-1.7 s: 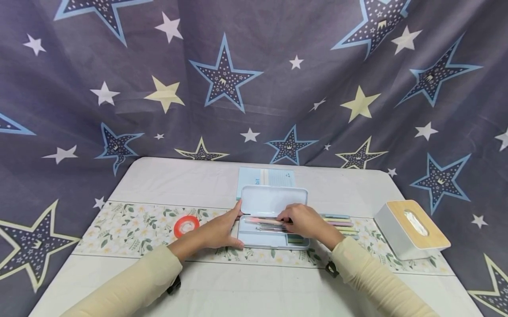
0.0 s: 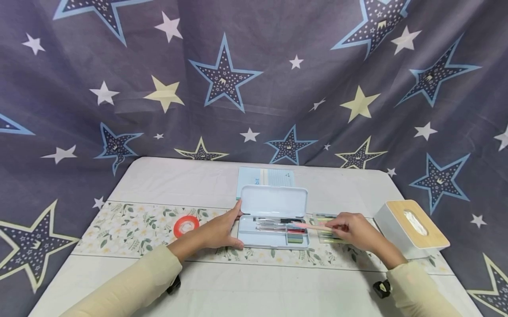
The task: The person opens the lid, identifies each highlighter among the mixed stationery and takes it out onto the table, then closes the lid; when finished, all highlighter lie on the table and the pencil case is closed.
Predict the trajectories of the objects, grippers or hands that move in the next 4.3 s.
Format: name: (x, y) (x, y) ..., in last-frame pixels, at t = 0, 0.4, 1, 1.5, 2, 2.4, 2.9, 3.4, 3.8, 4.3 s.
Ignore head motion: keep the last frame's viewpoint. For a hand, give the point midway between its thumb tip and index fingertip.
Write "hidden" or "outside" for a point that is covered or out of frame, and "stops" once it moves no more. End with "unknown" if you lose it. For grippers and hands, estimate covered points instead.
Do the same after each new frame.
peach-pink highlighter: (311, 226) (329, 231) (341, 241) (342, 245) stops
right hand: (323, 228) (336, 233) (346, 242) (350, 244) (351, 239) (339, 226) (316, 208) (302, 191) (300, 192) (303, 206)

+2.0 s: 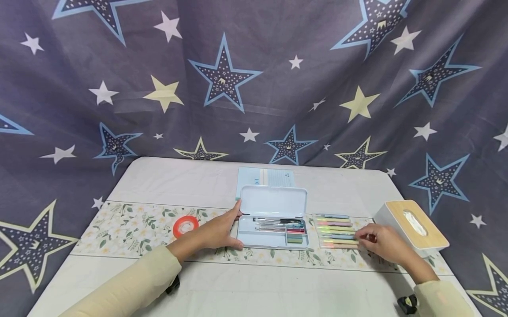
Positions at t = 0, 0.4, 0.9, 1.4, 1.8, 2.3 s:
right hand: (350, 239) (339, 226) (316, 208) (301, 191) (299, 192) (303, 206)

